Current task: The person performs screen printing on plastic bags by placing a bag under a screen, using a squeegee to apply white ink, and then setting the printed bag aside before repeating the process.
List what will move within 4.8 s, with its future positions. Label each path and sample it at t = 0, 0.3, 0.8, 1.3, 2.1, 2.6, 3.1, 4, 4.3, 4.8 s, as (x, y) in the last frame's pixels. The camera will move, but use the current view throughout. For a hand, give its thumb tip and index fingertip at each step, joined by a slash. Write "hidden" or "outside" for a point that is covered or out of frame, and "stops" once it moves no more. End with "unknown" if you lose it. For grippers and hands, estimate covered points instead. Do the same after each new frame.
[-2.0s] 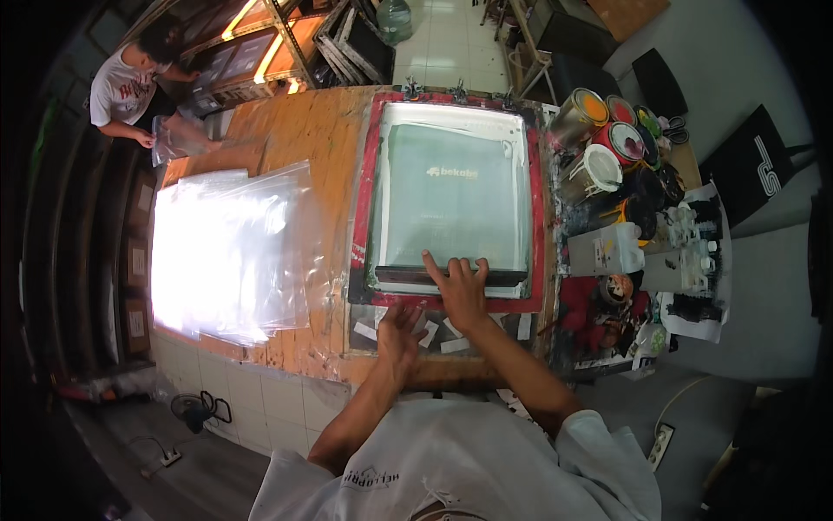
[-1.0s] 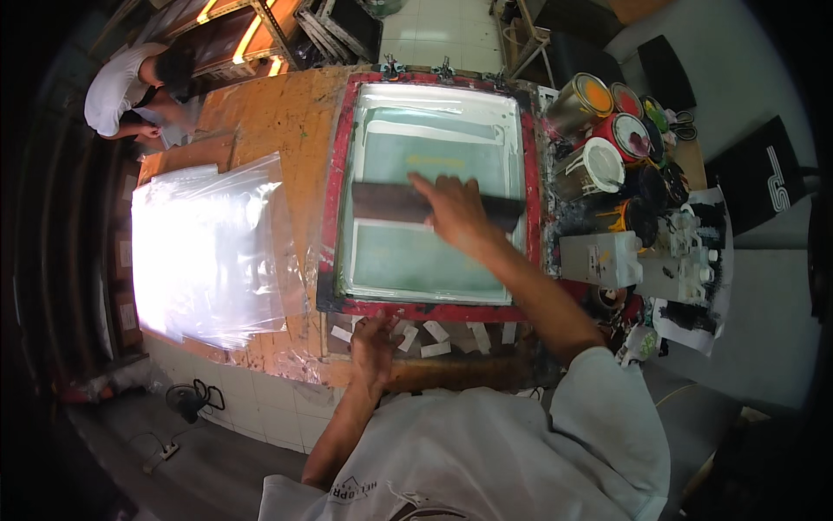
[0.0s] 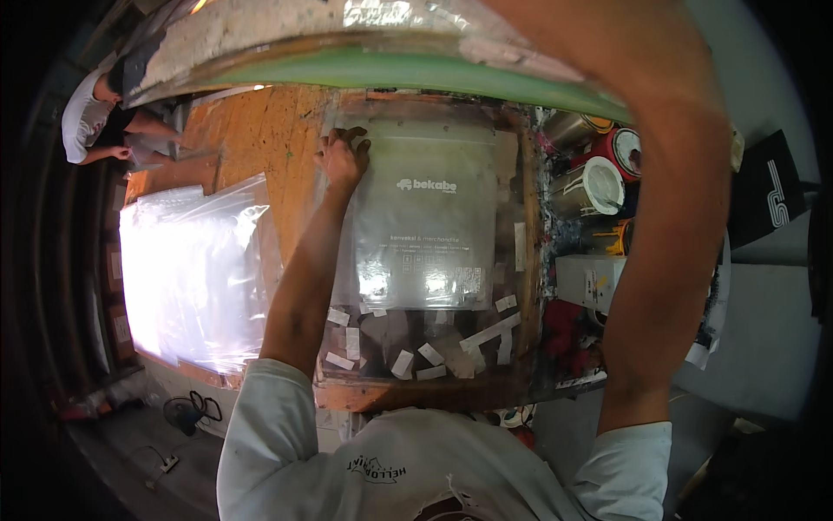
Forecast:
red-framed printing screen: (404, 59) (406, 48) (420, 63) (426, 89) (493, 88) (492, 105) (459, 114) (419, 207) (417, 213) (425, 212)
dark squeegee: (448, 145) (448, 56) outside outside hidden hidden (384, 5) (427, 117) (426, 169) (432, 307)
clear plastic bag: (424, 219) (419, 219) (223, 218) (97, 132) stops
clear plastic bag: hidden hidden hidden (248, 277) (419, 211) (420, 221) (420, 225) hidden hidden hidden
left hand: (362, 142)/(360, 133) (369, 135)/(367, 131) (163, 253)/(161, 253) (206, 309)/(185, 312) (458, 265)/(449, 231) (441, 296)/(430, 266) (444, 296)/(436, 266) (376, 344)/(383, 336) (382, 347)/(386, 341) (376, 333)/(386, 319)
right hand: outside outside outside outside outside outside/(446, 6) outside/(457, 19) (421, 120)/(408, 108) (422, 174)/(404, 156) (422, 308)/(405, 279)

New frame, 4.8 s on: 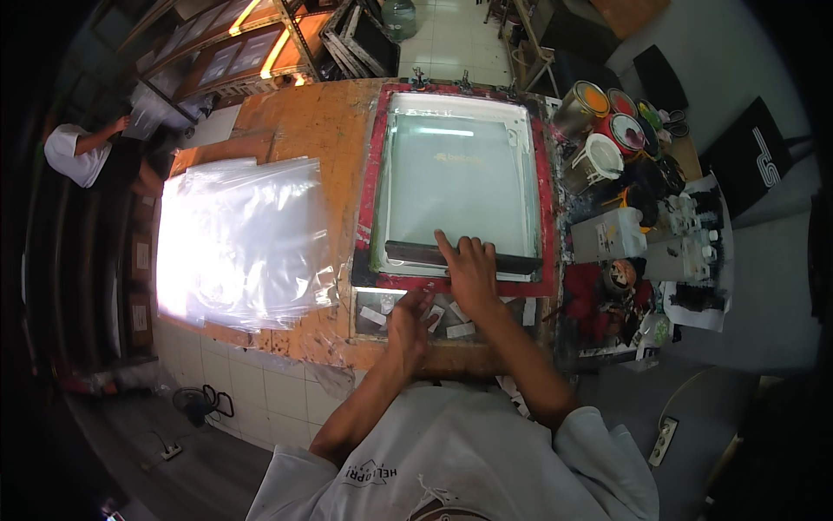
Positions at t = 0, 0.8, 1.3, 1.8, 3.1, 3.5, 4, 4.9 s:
red-framed printing screen: (457, 185) (454, 188) (451, 189) (454, 181) hidden (463, 52) (458, 57) (486, 57)
dark squeegee: (463, 259) (461, 160) (468, 109) (464, 202) hidden outside outside hidden
clear plastic bag: hidden hidden hidden hidden (446, 195) (345, 185) (231, 183) (231, 183)
clear plastic bag: hidden hidden hidden hidden hidden hidden (299, 239) (452, 193)
left hand: (410, 292)/(418, 285) (410, 297)/(419, 291) (419, 301)/(415, 302) (420, 292)/(415, 290) (417, 118)/(415, 115) (255, 179)/(253, 181) (365, 261)/(350, 237) (470, 260)/(460, 230)
right hand: (455, 262)/(441, 232) (451, 163)/(438, 134) (459, 109)/(449, 84) (463, 206)/(438, 179) unknown

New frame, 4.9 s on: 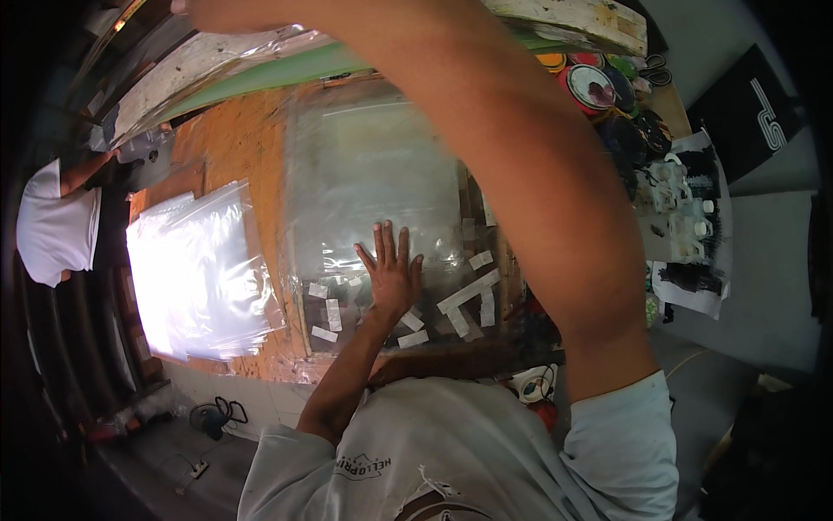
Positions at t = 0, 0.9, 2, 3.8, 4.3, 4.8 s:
red-framed printing screen: (312, 60) (345, 176) (389, 177) (239, 107) (286, 74) (331, 48)
dark squeegee: hidden (356, 222) (393, 169) hidden hidden hidden
clear plastic bag: (388, 189) (370, 275) hidden (376, 190) (392, 188) (361, 188)
left hand: (418, 259)/(403, 229) (348, 307)/(346, 273) (354, 306)/(366, 298) (316, 118)/(318, 113) (336, 126)/(331, 118) (309, 118)/(311, 116)
right hand: outside (293, 217)/(305, 170) (389, 172)/(362, 146) (192, 48)/(270, 27) unknown

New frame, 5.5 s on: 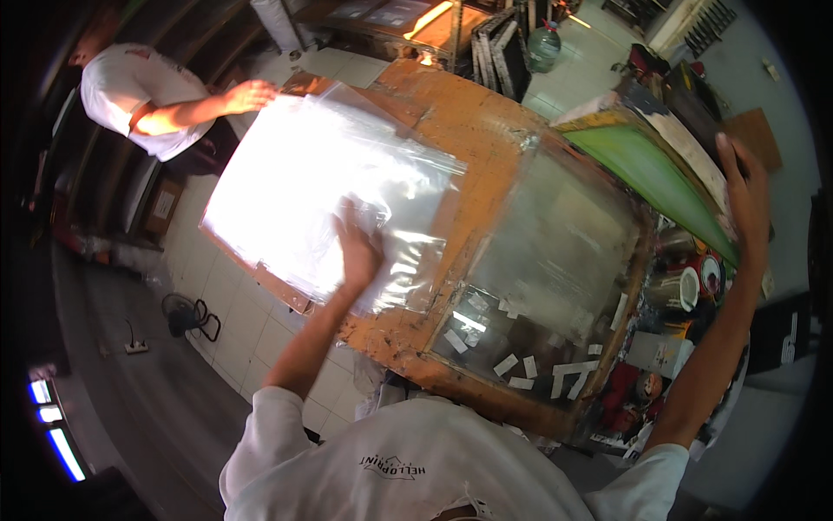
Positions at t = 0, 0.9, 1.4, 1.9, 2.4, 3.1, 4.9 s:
red-framed printing screen: (655, 176) (682, 192) (693, 220) (663, 261) (570, 255) (566, 252) hidden
dark squeegee: hidden hidden hidden (672, 246) (550, 313) (580, 244) hidden
clear plastic bag: (384, 221) (564, 258) (562, 261) (564, 282) hidden hidden (562, 263)
left hand: (382, 231)/(365, 204) (553, 313)/(555, 283) (547, 327)/(552, 296) (560, 328)/(564, 295) (495, 319)/(489, 321) (489, 331)/(488, 330) (547, 174)/(544, 166)
right hand: (720, 139)/(731, 142) (713, 115)/(709, 132) (714, 139)/(706, 171) (646, 222)/(662, 201) (539, 314)/(547, 282) (572, 241)/(575, 212) unknown

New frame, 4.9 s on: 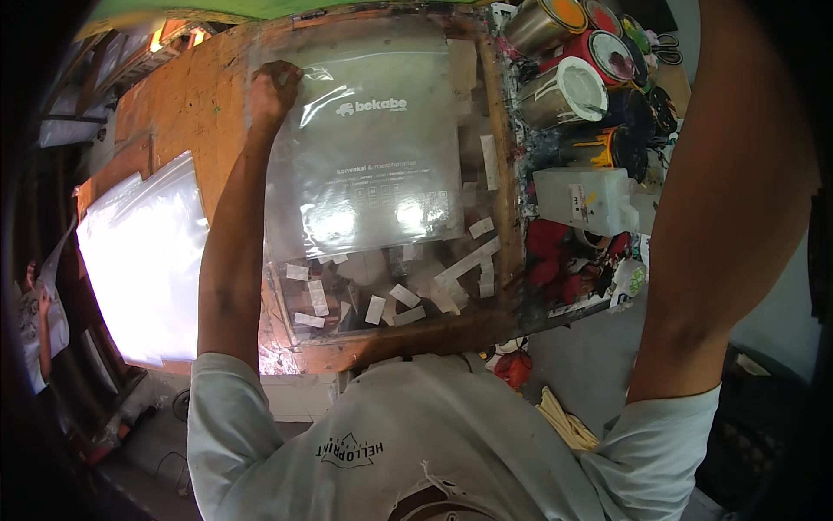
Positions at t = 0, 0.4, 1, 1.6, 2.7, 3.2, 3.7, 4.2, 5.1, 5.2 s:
red-framed printing screen: hidden outside outside outside outside (373, 150) (375, 138) stops
dark squeegee: hidden hidden hidden hidden hidden (398, 229) (371, 31) (390, 184) (380, 151) (376, 96)
clear plastic bag: (377, 150) (329, 155) (47, 274) stops
clear plastic bag: hidden hidden (122, 342) (405, 153) hidden hidden hidden hidden hidden hidden
left hand: (299, 69)/(293, 61) (203, 127)/(202, 127) (220, 276)/(203, 263) (425, 196)/(418, 157) unknown

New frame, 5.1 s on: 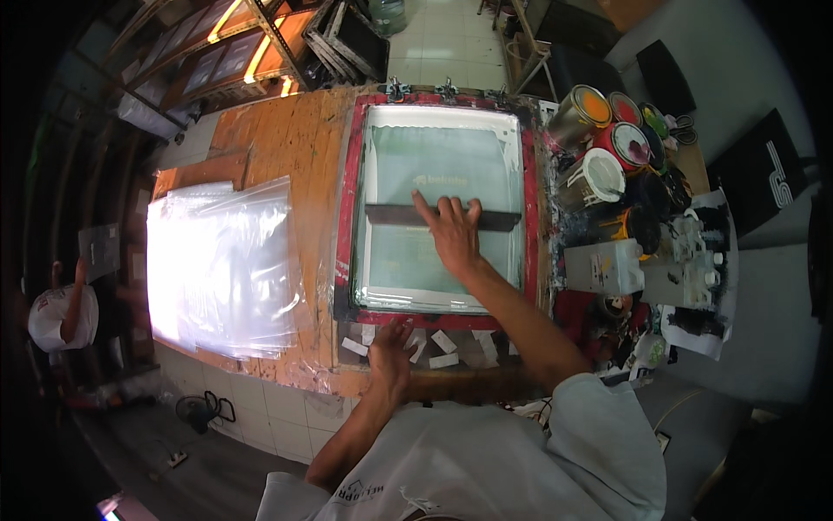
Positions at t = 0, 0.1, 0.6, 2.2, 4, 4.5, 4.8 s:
red-framed printing screen: (439, 206) (438, 208) (440, 212) hidden (476, 108) (454, 117) (445, 204)
dark squeegee: (442, 218) (444, 173) (440, 225) hidden hidden (379, 41) (451, 254)
clear plastic bag: hidden hidden hidden (310, 190) (191, 252) stops
clear plastic bag: hidden hidden hidden hidden (436, 220) (439, 213) (424, 306)
left hand: (388, 324)/(397, 317) (388, 327)/(397, 321) (385, 327)/(396, 324) (328, 146)/(324, 147) (454, 291)/(443, 260) (456, 286)/(448, 255) (389, 329)/(383, 292)
right hand: (438, 220)/(417, 192) (438, 179)/(419, 148) (433, 232)/(413, 191) unknown

